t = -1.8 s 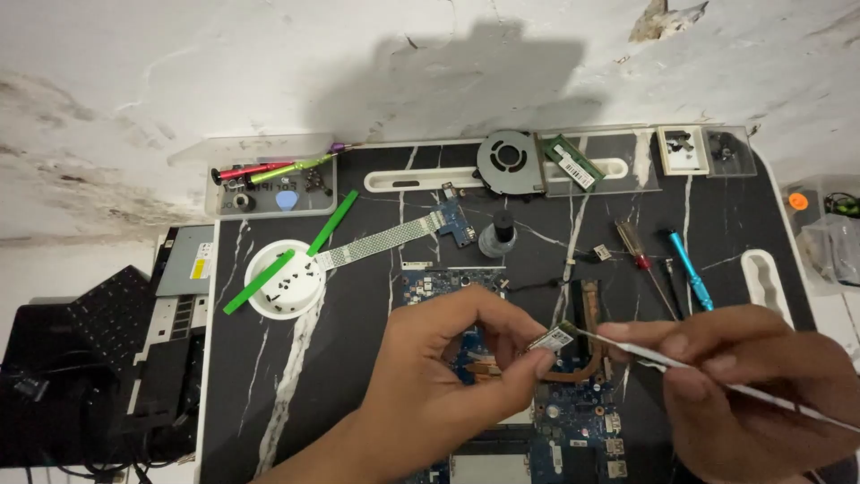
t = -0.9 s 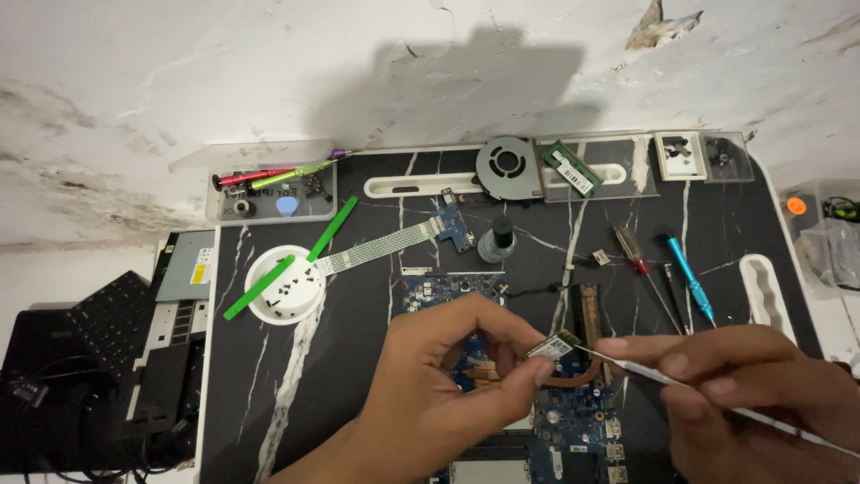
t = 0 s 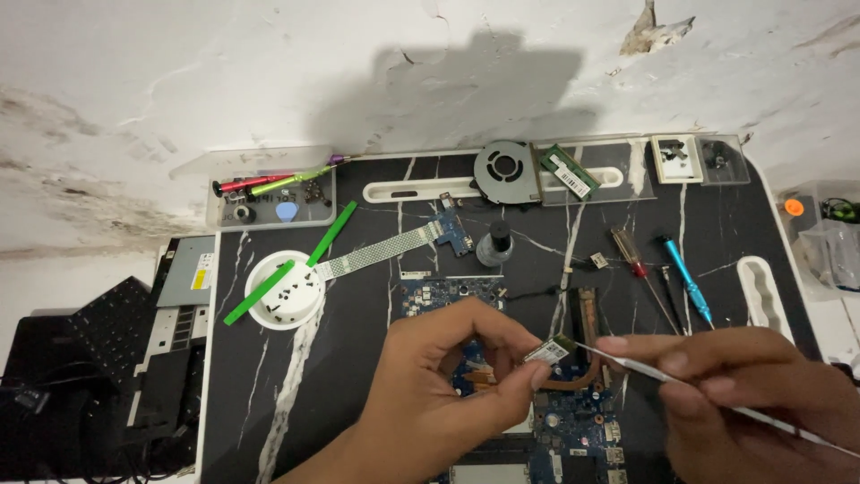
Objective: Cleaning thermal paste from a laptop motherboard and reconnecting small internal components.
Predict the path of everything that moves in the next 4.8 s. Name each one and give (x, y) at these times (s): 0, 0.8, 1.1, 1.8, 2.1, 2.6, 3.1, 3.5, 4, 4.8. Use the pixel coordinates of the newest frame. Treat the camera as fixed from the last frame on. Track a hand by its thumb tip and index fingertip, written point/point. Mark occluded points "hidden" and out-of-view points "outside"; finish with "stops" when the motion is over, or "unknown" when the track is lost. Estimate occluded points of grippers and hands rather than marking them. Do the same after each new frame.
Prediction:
small wireless card with white label: (550, 352) (551, 353) (554, 354) (552, 355) (553, 355) (555, 356) (558, 363) (563, 376) stops
thin metal scraper tool: (715, 398) (709, 405) (710, 407) (711, 405) (712, 404) (717, 402) (728, 430) (728, 427) (723, 420) (717, 436)
left hand: (535, 370)/(535, 342) (539, 370)/(539, 341) (541, 370)/(543, 345) (538, 371)/(541, 343) (537, 371)/(540, 340) (541, 373)/(539, 341) (542, 370)/(540, 354) (556, 385)/(546, 371) (555, 387)/(543, 373) (550, 388)/(546, 364)
right hand: (677, 388)/(702, 374) (673, 396)/(694, 383) (672, 389)/(694, 386) (674, 389)/(692, 383) (674, 390)/(702, 385) (686, 375)/(706, 380) (753, 437)/(703, 396) (763, 453)/(731, 416) (706, 392)/(702, 405) (736, 441)/(679, 392)

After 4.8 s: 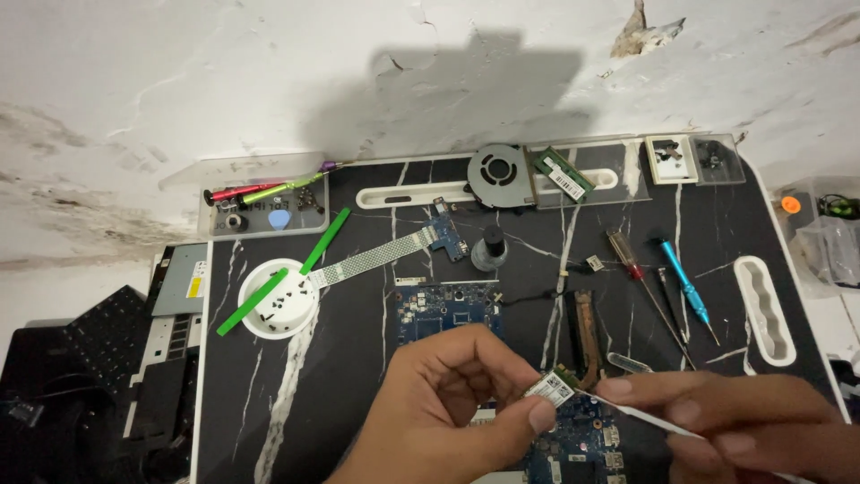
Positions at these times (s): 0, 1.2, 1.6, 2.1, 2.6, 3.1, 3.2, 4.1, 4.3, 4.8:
small wireless card with white label: (555, 387) (553, 389) (457, 334) (396, 366) (403, 382) (415, 404) (418, 401) (410, 399) (411, 395) (421, 397)
thin metal scraper tool: (712, 442) (709, 429) (749, 346) (630, 295) (629, 296) (621, 294) (619, 293) (608, 294) stops
left hand: (541, 400)/(537, 374) (547, 403)/(533, 389) (456, 353)/(448, 342) (397, 372)/(398, 366) (389, 385)/(397, 380) (396, 400)/(403, 405) (402, 401)/(405, 406) (391, 399)/(394, 404) (397, 398)/(397, 403) (409, 402)/(406, 402)
right hand: (732, 447)/(674, 398) (726, 441)/(684, 415) (730, 309)/(716, 376) (617, 300)/(602, 276) (623, 306)/(623, 258) (623, 306)/(632, 262) (622, 306)/(631, 263) (517, 422)/(496, 369) (517, 427)/(493, 385) (524, 413)/(505, 378)

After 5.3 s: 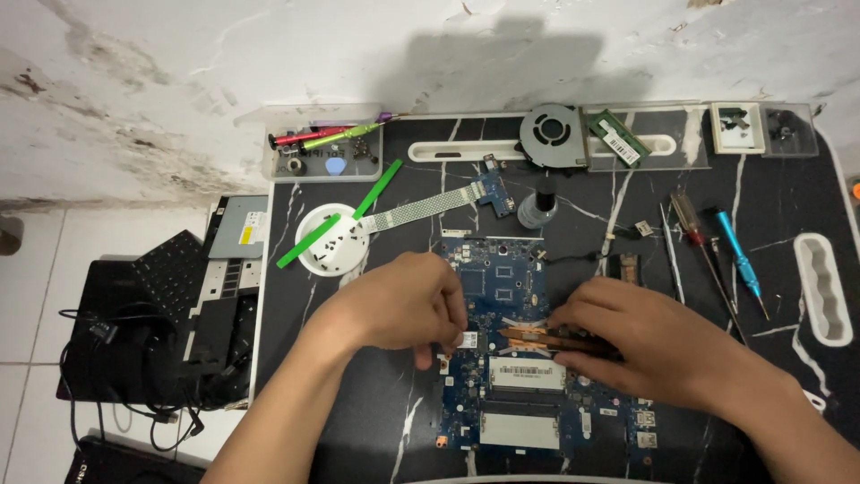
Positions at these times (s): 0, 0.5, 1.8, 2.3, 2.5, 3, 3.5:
small wireless card with white label: (470, 340) (471, 341) (457, 336) (428, 325) (416, 320) (412, 319) (409, 318)
blue laptop motherboard with copper heat pipe: (533, 351) (533, 351) (533, 351) (533, 351) (533, 351) (544, 359) (595, 385)
left hand: (459, 338)/(457, 345) (457, 333)/(455, 349) (467, 358)/(455, 318) (412, 326)/(410, 328) (411, 319)/(414, 312) (466, 325)/(437, 285) (530, 363)/(555, 306)
right hand: (561, 362)/(548, 331) (565, 360)/(547, 331) (598, 348)/(598, 292) (575, 362)/(570, 327) (577, 361)/(569, 324) (586, 363)/(580, 331) (645, 371)/(619, 337)

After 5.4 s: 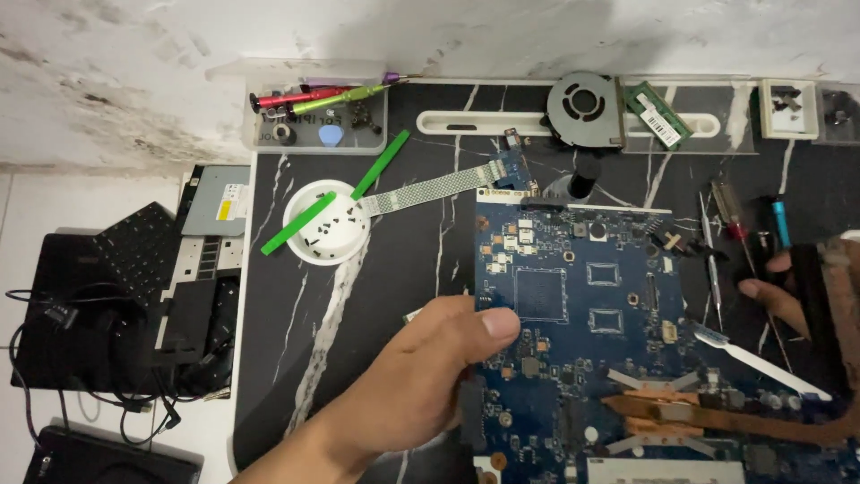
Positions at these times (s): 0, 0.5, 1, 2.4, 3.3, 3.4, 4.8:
blue laptop motherboard with copper heat pipe: (645, 410) (654, 412) (647, 409) (544, 402) (568, 425) (569, 425) (562, 435)
white toothbrush: (759, 363) (759, 363) (759, 363) (820, 336) (636, 402) (637, 401) (622, 377)
left hand: (500, 320)/(442, 342) (509, 322)/(452, 345) (490, 329)/(449, 344) (489, 243)/(470, 254) (489, 330)/(517, 334) (489, 326)/(518, 336) (493, 312)/(518, 340)

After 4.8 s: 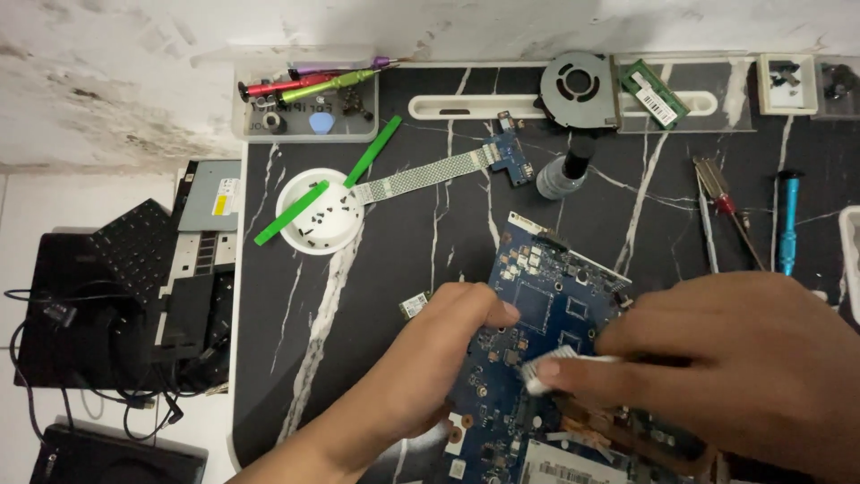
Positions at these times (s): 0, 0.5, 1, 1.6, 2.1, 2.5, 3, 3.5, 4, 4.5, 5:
blue laptop motherboard with copper heat pipe: (564, 421) (565, 420) (572, 420) (571, 423) (575, 425) (578, 425) (574, 419) (577, 417) (583, 417) (581, 415) (583, 409)
white toothbrush: (625, 362) (635, 394) (630, 349) (640, 354) (651, 326) (651, 334) (652, 331) (649, 344) (665, 311) (668, 346) (682, 318)
left hand: (492, 299)/(518, 327) (497, 292)/(522, 320) (501, 300)/(521, 325) (511, 302)/(523, 315) (509, 300)/(518, 319) (507, 297)/(530, 317) (510, 297)/(526, 321) (512, 296)/(527, 314) (516, 305)/(531, 324) (516, 298)/(529, 313) (513, 294)/(529, 313)
right hand: (603, 443)/(534, 365) (600, 459)/(533, 391) (600, 404)/(531, 361) (583, 418)/(529, 376) (586, 384)/(547, 354) (600, 385)/(560, 371) (599, 361)/(544, 341) (605, 385)/(554, 362) (602, 361)/(556, 335) (595, 408)/(548, 364) (611, 372)/(562, 330)

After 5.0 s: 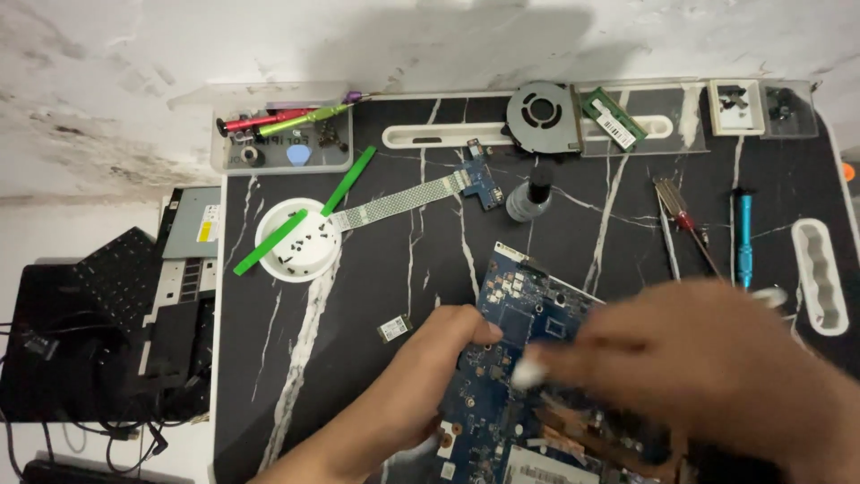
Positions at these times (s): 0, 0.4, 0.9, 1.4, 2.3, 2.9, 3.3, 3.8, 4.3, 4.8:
blue laptop motherboard with copper heat pipe: (554, 428) (533, 420) (515, 418) (518, 417) (524, 405) (543, 372) (554, 374) (544, 370) (549, 353) (601, 356)
white toothbrush: (642, 336) (779, 291) (796, 338) (636, 367) (766, 313) (785, 330) (801, 342) (823, 361) stops
left hand: (483, 317)/(502, 334) (454, 299)/(462, 329) (458, 295)/(449, 309) (475, 316)/(481, 305) (429, 284)/(438, 304) (417, 284)/(420, 306) (367, 325)/(415, 297) (420, 378)/(420, 321) (428, 354)/(429, 307) (417, 376)/(440, 328)
right hand: (580, 391)/(530, 352) (724, 286)/(717, 260) (764, 357)/(748, 328) (560, 386)/(532, 386) (724, 299)/(713, 268) (696, 299)/(648, 255) (707, 312)/(665, 262) (685, 318)/(648, 251) (689, 350)/(657, 281) (731, 318)/(697, 279)

